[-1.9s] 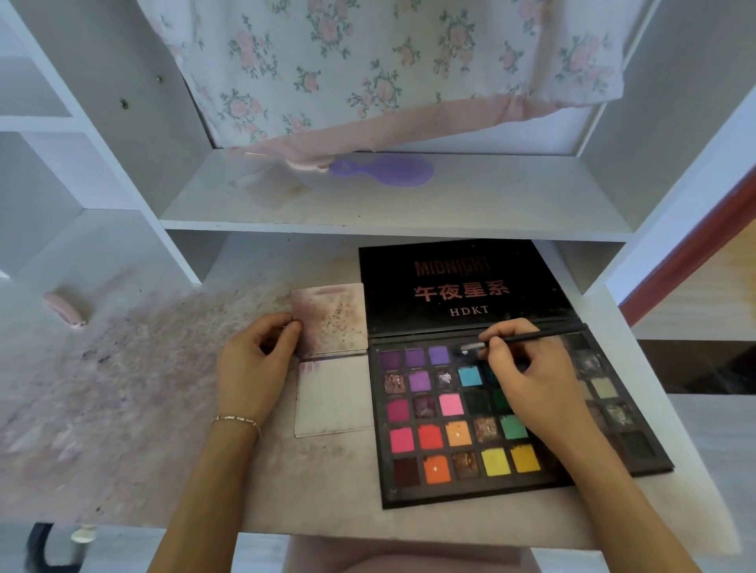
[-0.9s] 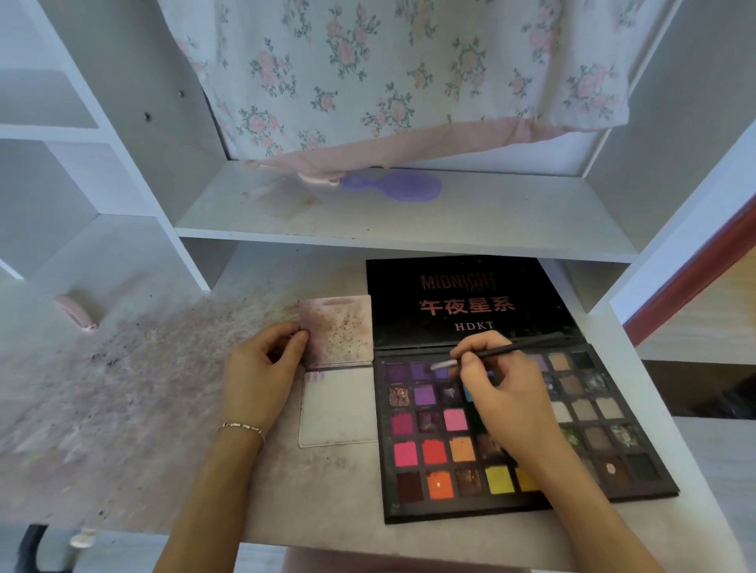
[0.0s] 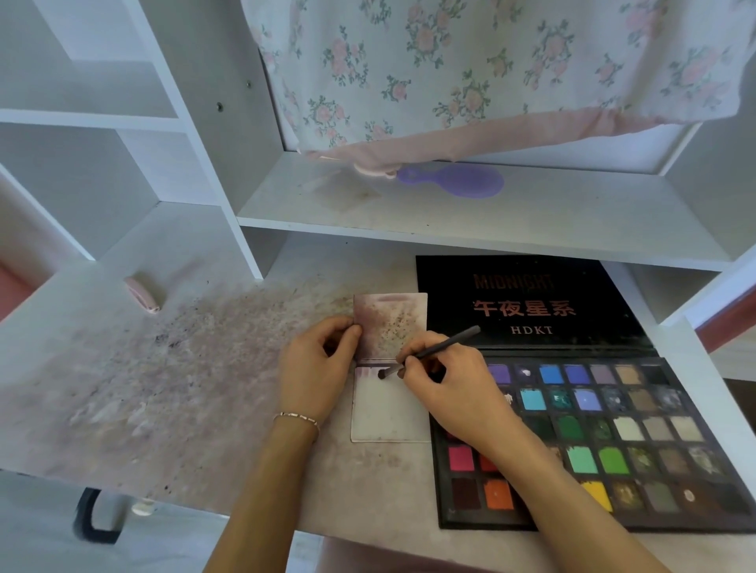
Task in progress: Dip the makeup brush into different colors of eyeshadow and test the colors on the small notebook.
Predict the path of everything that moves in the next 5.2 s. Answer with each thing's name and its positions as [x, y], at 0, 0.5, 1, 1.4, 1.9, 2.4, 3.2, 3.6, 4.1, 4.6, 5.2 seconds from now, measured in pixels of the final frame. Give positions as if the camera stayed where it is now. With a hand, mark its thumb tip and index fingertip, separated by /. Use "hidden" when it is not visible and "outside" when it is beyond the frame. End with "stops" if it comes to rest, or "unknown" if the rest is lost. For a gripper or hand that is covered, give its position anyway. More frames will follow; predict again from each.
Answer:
black makeup brush: [431, 350] [431, 349] [430, 350] [431, 347] [521, 350] [657, 385] [630, 387] [627, 383] [460, 354] [438, 354] [437, 353]
right hand: [401, 357]/[394, 362] [404, 356]/[395, 360] [402, 357]/[393, 363] [404, 351]/[396, 355] [486, 349]/[469, 347] [604, 366]/[607, 362] [579, 375]/[580, 375] [576, 371]/[574, 371] [427, 355]/[423, 355] [406, 357]/[405, 361] [406, 359]/[403, 358]

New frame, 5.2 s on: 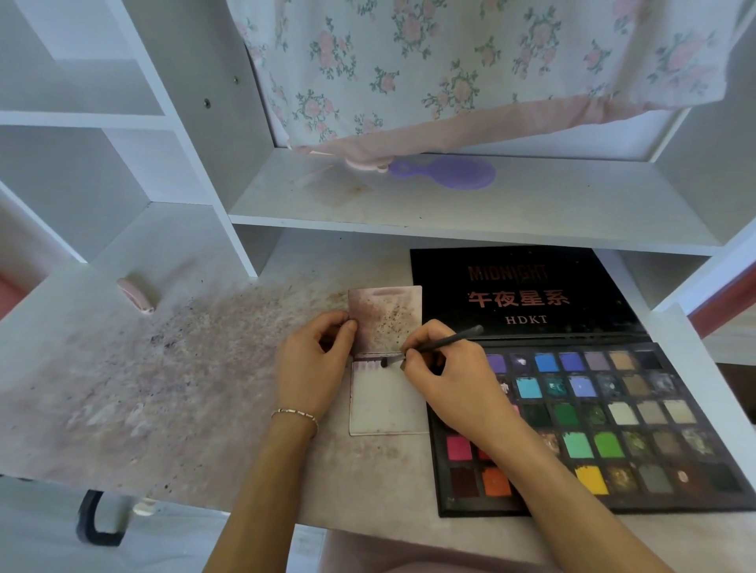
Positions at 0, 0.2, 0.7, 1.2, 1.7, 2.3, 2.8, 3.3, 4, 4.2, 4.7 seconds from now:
black makeup brush: [432, 345] [433, 349] [433, 349] [444, 340] [564, 364] [719, 396] [656, 361] [641, 352] [538, 349] [471, 349] [441, 347]
right hand: [402, 352]/[400, 351] [402, 355]/[401, 356] [401, 356]/[400, 360] [413, 341]/[408, 342] [514, 356]/[506, 350] [665, 375]/[657, 365] [605, 354]/[608, 355] [591, 353]/[594, 356] [497, 350]/[501, 345] [435, 352]/[439, 352] [413, 348]/[413, 347]

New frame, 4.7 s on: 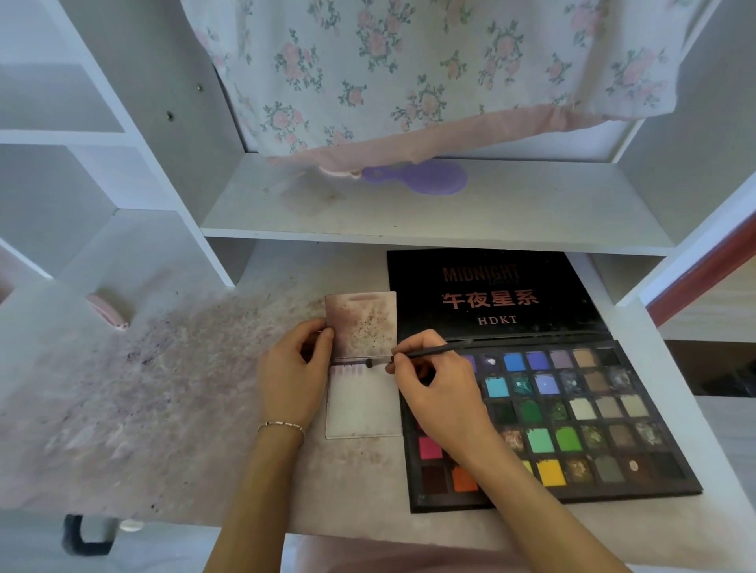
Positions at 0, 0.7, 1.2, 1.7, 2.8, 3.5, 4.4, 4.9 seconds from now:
black makeup brush: [418, 353] [407, 360] [409, 358] [409, 358] [644, 376] [624, 377] [485, 356] [425, 349]
right hand: [392, 355]/[391, 355] [385, 360]/[384, 363] [386, 361]/[385, 364] [385, 361]/[384, 362] [598, 358]/[601, 355] [585, 367]/[584, 359] [448, 355]/[441, 355] [398, 350]/[397, 356]

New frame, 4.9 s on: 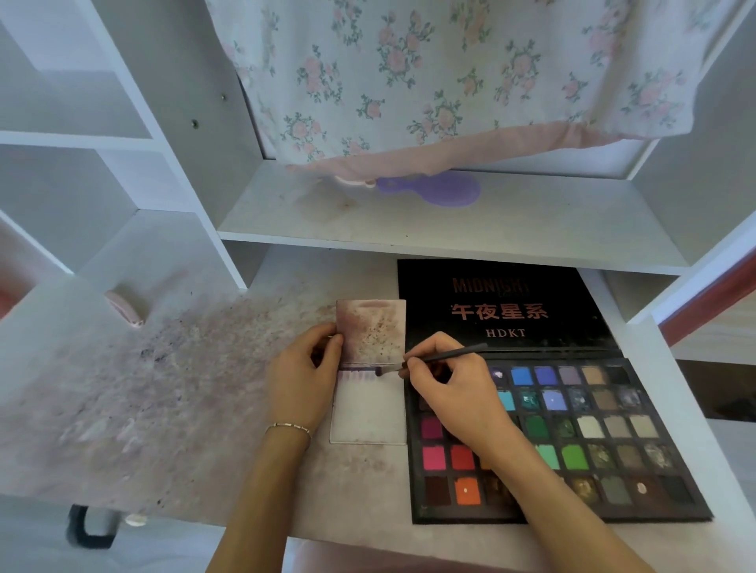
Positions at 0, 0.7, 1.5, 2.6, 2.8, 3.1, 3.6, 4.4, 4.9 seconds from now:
black makeup brush: [432, 359] [429, 363] [429, 361] [614, 382] [677, 387] [663, 380] [666, 380] [516, 376] [437, 366]
right hand: [405, 359]/[404, 365] [401, 366]/[402, 370] [403, 364]/[404, 370] [570, 366]/[570, 359] [631, 369]/[628, 368] [629, 367]/[618, 370] [628, 367]/[621, 380] [479, 372]/[479, 377] [414, 365]/[410, 366]

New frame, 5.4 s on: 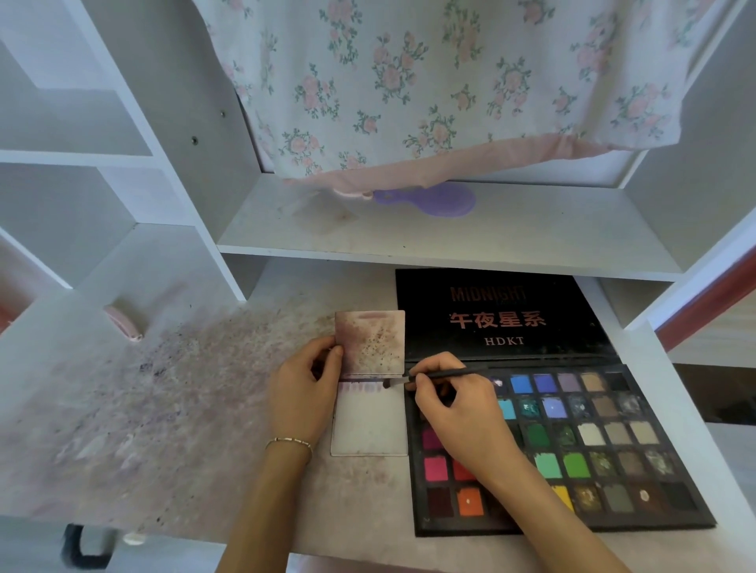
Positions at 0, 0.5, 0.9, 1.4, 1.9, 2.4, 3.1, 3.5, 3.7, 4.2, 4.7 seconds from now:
black makeup brush: [437, 375] [435, 376] [436, 379] [471, 366] [609, 390] [687, 405] [687, 408] [572, 390] [489, 377] [449, 377] [444, 375]
right hand: [413, 375]/[408, 379] [414, 378]/[409, 381] [414, 378]/[409, 384] [444, 364]/[431, 361] [567, 378]/[567, 372] [653, 391]/[646, 381] [652, 392]/[644, 390] [530, 384]/[536, 386] [459, 376]/[461, 381] [422, 378]/[421, 380] [422, 377]/[420, 380]

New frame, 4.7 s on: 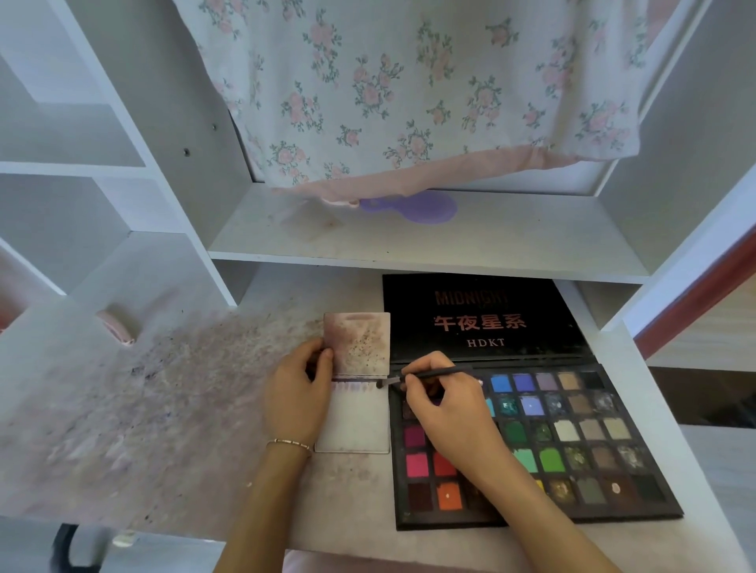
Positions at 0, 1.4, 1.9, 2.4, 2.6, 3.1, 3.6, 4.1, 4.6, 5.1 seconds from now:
black makeup brush: [425, 375] [499, 436] [481, 389] [456, 372] [455, 373] [454, 372] [430, 375] [372, 389] stops
black eyeshadow palette: [497, 384] [498, 384] [493, 355] stops
right hand: [405, 376]/[402, 379] [479, 420]/[457, 408] [456, 383]/[451, 374] [432, 369]/[425, 371] [430, 371]/[425, 375] [430, 371]/[425, 374] [403, 375]/[405, 375] [351, 390]/[350, 393] [350, 391]/[350, 397] [349, 393]/[351, 400]

